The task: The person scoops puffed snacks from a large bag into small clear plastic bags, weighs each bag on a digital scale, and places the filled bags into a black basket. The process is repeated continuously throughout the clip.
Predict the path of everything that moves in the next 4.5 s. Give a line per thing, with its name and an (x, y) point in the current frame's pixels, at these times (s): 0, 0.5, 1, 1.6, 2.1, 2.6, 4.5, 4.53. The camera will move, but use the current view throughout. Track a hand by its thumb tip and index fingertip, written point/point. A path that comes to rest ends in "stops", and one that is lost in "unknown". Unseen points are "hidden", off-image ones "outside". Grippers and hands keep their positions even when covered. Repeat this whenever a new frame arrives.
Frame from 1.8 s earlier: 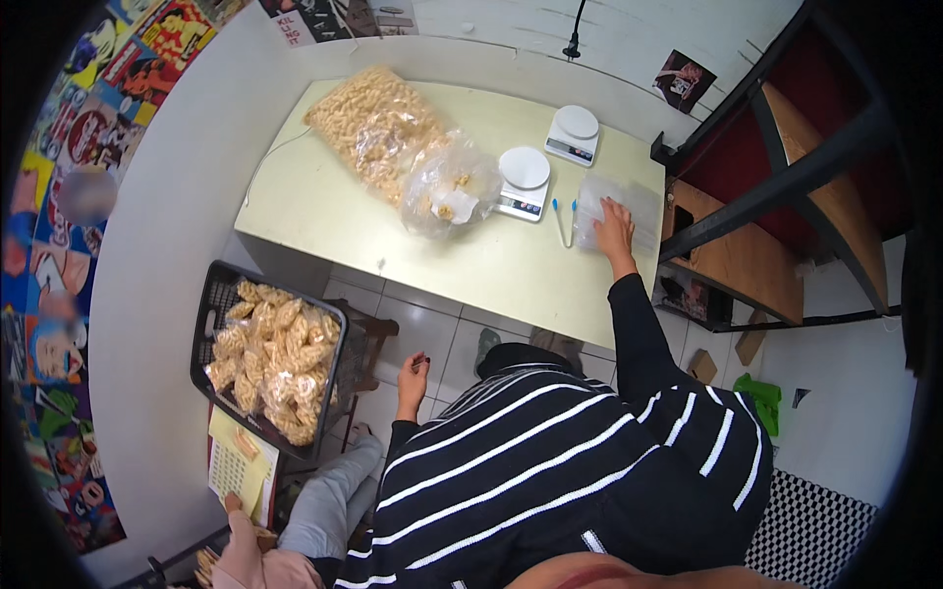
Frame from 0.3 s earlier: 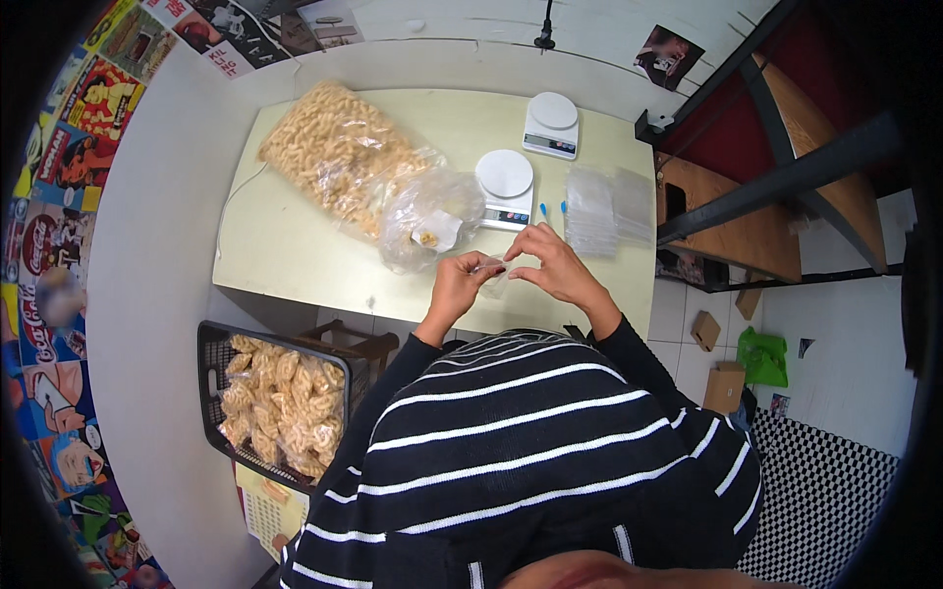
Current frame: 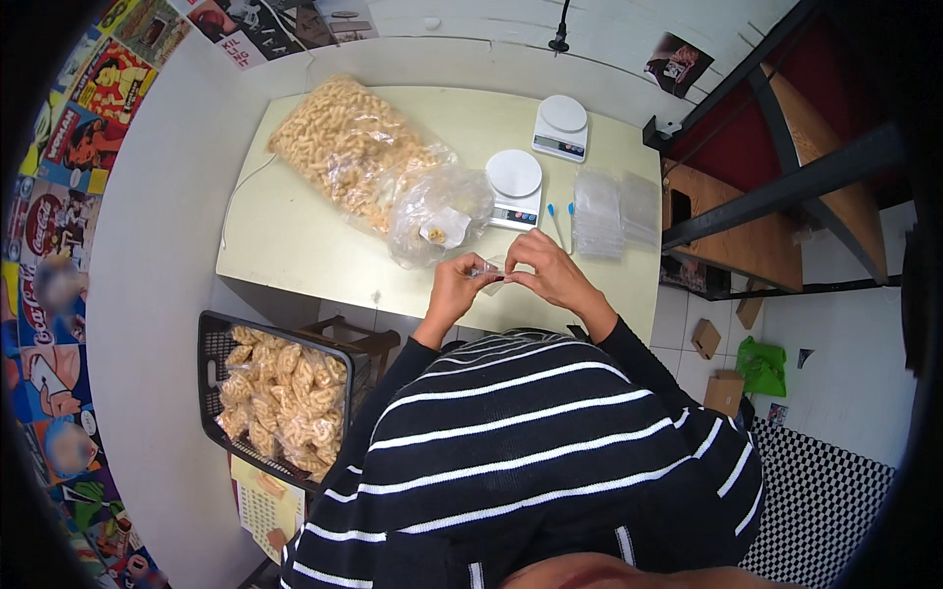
small clear plastic bag: (492, 277) (479, 304) (423, 301) (409, 291) (399, 277) (407, 263) (455, 288) (451, 288)
clear plastic scoop: (436, 234) (436, 234) (439, 229) (452, 225) (447, 209) (404, 201) (456, 220) (451, 220)
left hand: (495, 274)/(491, 272) (484, 341)/(501, 284) (443, 316)/(427, 289) (416, 295)/(399, 272) (398, 273)/(388, 254) (402, 259)/(392, 237) (469, 300)/(436, 271) (465, 301)/(433, 273)
right hand: (511, 281)/(513, 268) (496, 323)/(496, 318) (458, 232)/(455, 221) (479, 239)/(482, 232) (451, 217)/(452, 200) (410, 208)/(407, 203) (487, 224)/(480, 214) (483, 225)/(476, 214)

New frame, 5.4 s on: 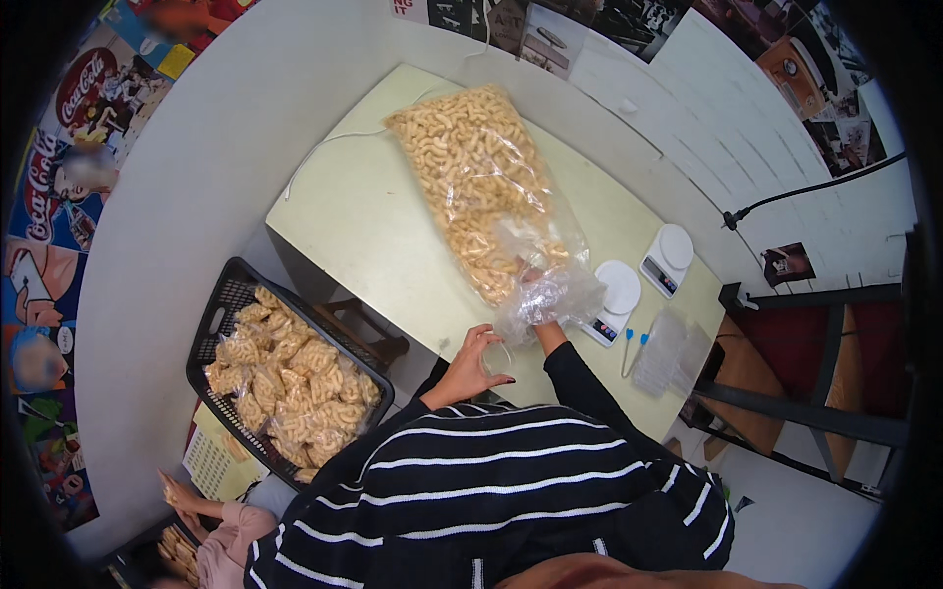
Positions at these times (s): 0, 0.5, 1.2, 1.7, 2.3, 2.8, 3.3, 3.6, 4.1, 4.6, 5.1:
small clear plastic bag: (497, 358) (498, 352) (540, 354) (563, 359) (506, 369) (500, 360) (499, 362) (508, 369) (537, 354) (555, 363) (539, 360)
clear plastic scoop: (516, 247) (535, 269) (576, 320) (586, 364) (546, 299) (511, 255) (519, 267) (537, 303) (572, 327) (575, 372) (571, 313)
left hand: (512, 381)/(503, 340) (514, 377)/(502, 336) (555, 375)/(541, 336) (578, 382)/(568, 336) (525, 388)/(510, 348) (519, 383)/(505, 342) (518, 383)/(505, 340) (525, 391)/(513, 349) (554, 376)/(538, 335) (568, 383)/(558, 341) (556, 382)/(544, 339)
right hand: (516, 280)/(517, 261) (543, 294)/(535, 289) (622, 331)/(611, 326) (613, 368)/(607, 359) (566, 322)/(566, 303) (519, 294)/(515, 276) (529, 293)/(525, 288) (561, 309)/(553, 304) (618, 345)/(607, 338) (610, 386)/(599, 377) (608, 326)/(603, 317)

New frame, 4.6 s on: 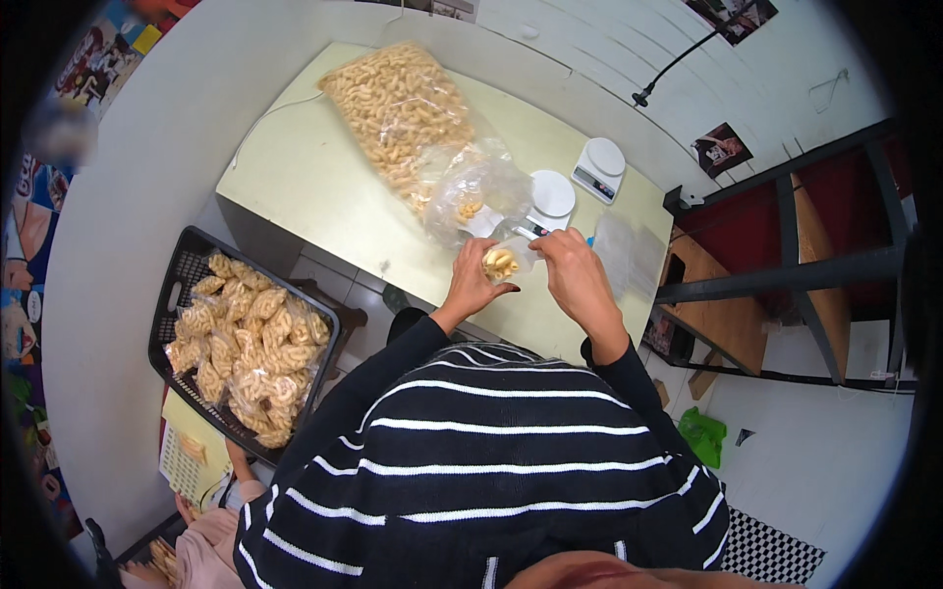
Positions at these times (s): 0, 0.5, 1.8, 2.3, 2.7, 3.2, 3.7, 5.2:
small clear plastic bag: (498, 267) (480, 263) (513, 265) (506, 277) (514, 267) (530, 276) (519, 272) (485, 275)
clear plastic scoop: (513, 255) (504, 215) (475, 210) (475, 210) (475, 210) hidden hidden hidden
left hand: (516, 287)/(496, 242) (502, 285)/(481, 242) (495, 256)/(493, 257) (495, 259)/(495, 259) (499, 252)/(495, 250) (472, 251)/(469, 232) (415, 202)/(402, 182) (503, 288)/(484, 235)
right hand: (550, 256)/(537, 250) (541, 215)/(535, 209) (531, 261)/(533, 262) (527, 274)/(531, 273) (531, 278)/(533, 271) (554, 284)/(557, 283) (547, 272)/(551, 271) (501, 282)/(504, 277)

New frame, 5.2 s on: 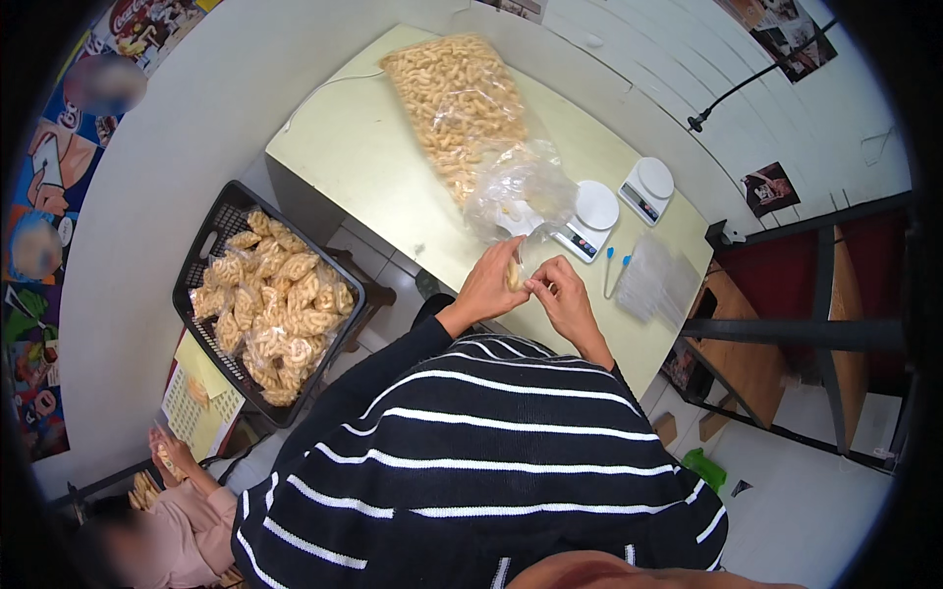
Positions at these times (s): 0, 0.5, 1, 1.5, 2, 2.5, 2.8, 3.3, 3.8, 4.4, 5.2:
small clear plastic bag: (516, 275) (483, 272) (448, 257) (448, 233) (444, 234) (466, 270) (489, 276) (530, 268) (525, 270) (506, 262) (545, 266)
clear plastic scoop: hidden (514, 221) (513, 197) (503, 187) (519, 202) (531, 236) (548, 248) (556, 256) (554, 262) (543, 227) (525, 209)
left hand: (531, 291)/(521, 235) (507, 285)/(479, 232) (473, 261)/(442, 218) (461, 218)/(448, 194) (464, 234)/(446, 198) (484, 282)/(465, 236) (501, 289)/(487, 242) (534, 285)/(531, 238) (528, 285)/(528, 241) (516, 282)/(508, 237) (533, 254)/(541, 249)
right hand: (530, 284)/(534, 280) (527, 242)/(525, 232) (518, 215)/(519, 214) (498, 212)/(501, 203) (524, 230)/(524, 225) (571, 254)/(564, 254) (596, 264)/(586, 264) (599, 269)/(597, 262) (599, 266)/(594, 261) (585, 244)/(578, 242) (571, 271)/(573, 268)

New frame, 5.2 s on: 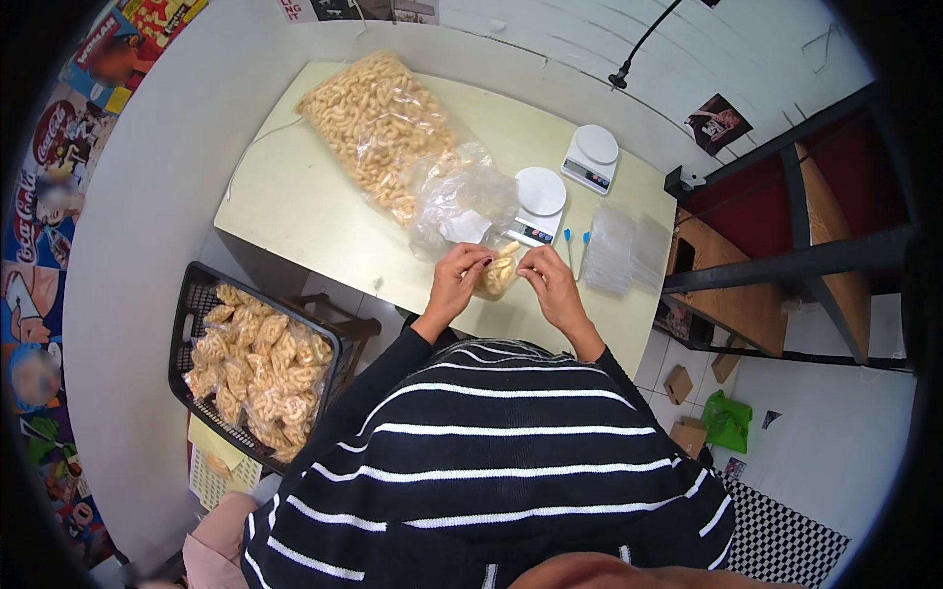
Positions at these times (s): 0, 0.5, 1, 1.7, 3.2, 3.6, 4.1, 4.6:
small clear plastic bag: (500, 271) (498, 269) (503, 271) (509, 255) (455, 295) (447, 299) (461, 302) (466, 304)
left hand: (485, 261)/(492, 254) (477, 264)/(477, 264) (484, 264)/(483, 261) (487, 251)/(487, 249) (471, 294)/(464, 274) (464, 295)/(458, 277) (473, 283)/(475, 273) (477, 284)/(480, 284)
right hand: (527, 269)/(527, 265) (526, 268)/(527, 264) (521, 270)/(525, 267) (526, 257)/(528, 254) (472, 240)/(476, 239) (465, 267)/(463, 262) (473, 263)/(472, 266) (494, 279)/(496, 277)

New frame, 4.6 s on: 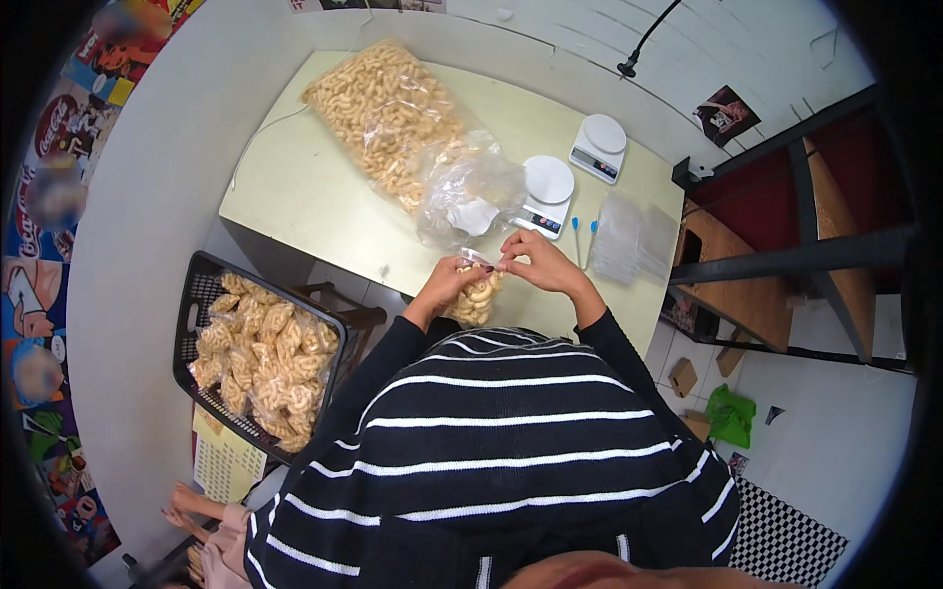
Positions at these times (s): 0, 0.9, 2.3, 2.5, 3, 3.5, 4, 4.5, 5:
small clear plastic bag: (473, 292) (474, 289) (435, 319) (413, 331) (412, 353) (404, 350) (408, 347) (475, 337) (465, 329)
left hand: (484, 271)/(487, 271) (476, 259)/(476, 257) (430, 290)/(431, 288) (406, 304)/(407, 304) (413, 322)/(415, 318) (399, 327)/(402, 325) (400, 317)/(404, 315) (479, 313)/(480, 311) (456, 298)/(462, 295)
right hand: (502, 266)/(503, 264) (500, 263)/(501, 258) (443, 293)/(446, 289) (419, 308)/(424, 304) (428, 329)/(433, 327) (430, 339)/(435, 335) (433, 331)/(438, 328) (492, 318)/(495, 316) (487, 311)/(490, 306)

